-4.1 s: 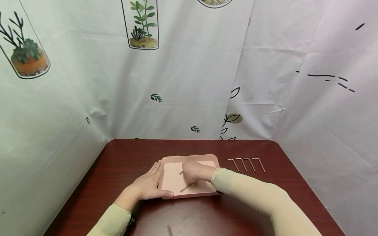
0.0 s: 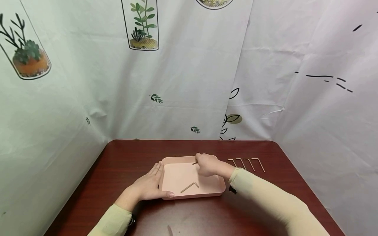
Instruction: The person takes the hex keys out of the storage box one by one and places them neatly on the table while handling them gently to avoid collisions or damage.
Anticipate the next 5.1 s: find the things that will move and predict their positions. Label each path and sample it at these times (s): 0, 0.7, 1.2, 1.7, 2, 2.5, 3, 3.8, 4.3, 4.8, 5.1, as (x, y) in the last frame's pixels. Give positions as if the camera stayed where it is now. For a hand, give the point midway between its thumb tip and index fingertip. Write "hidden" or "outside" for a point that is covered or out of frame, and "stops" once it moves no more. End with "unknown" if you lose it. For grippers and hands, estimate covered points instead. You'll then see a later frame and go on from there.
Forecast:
metal hex key: (195, 163) (205, 162) (212, 160) (218, 161) (222, 160) (229, 159) (236, 159) (243, 158) (247, 159) (251, 158) (254, 158)
right hand: (197, 169) (206, 168) (213, 166) (219, 166) (222, 166) (230, 164) (237, 163) (244, 163) (248, 163) (253, 163) (256, 162)

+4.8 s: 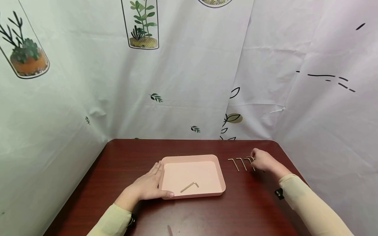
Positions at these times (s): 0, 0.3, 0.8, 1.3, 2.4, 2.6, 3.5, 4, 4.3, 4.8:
metal hex key: (252, 158) (254, 158) (258, 158) (262, 158) (267, 159) (267, 159) (267, 159) (267, 159) (267, 160) (268, 162)
right hand: (253, 163) (256, 162) (260, 162) (263, 163) (269, 164) (269, 164) (269, 164) (269, 164) (268, 163) (264, 160)

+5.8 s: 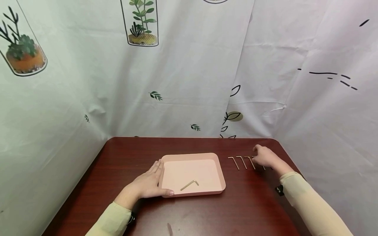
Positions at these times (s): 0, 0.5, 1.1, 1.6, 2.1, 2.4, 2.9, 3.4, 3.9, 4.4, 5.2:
right hand: (254, 156) (249, 157) (242, 157) (236, 158) (228, 159) (224, 160) (218, 161) (212, 162) (207, 166) (202, 170) (194, 177)

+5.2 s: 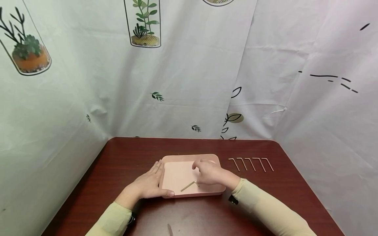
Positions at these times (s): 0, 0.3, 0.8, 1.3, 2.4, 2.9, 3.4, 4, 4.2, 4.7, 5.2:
right hand: (194, 178) (193, 180) (192, 183) (190, 187) (187, 189) (185, 191) (185, 191) (186, 189) (186, 189) (187, 188) (189, 187)

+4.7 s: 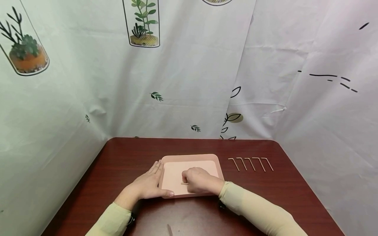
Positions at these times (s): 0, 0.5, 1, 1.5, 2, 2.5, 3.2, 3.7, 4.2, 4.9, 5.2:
metal hex key: (188, 184) (189, 182) (191, 179) (195, 176) (196, 172) (198, 170) (202, 167) (208, 164) (215, 162) (223, 160) (226, 159)
right hand: (187, 188) (188, 187) (191, 184) (194, 180) (194, 176) (195, 173) (200, 169) (207, 167) (213, 165) (222, 164) (225, 163)

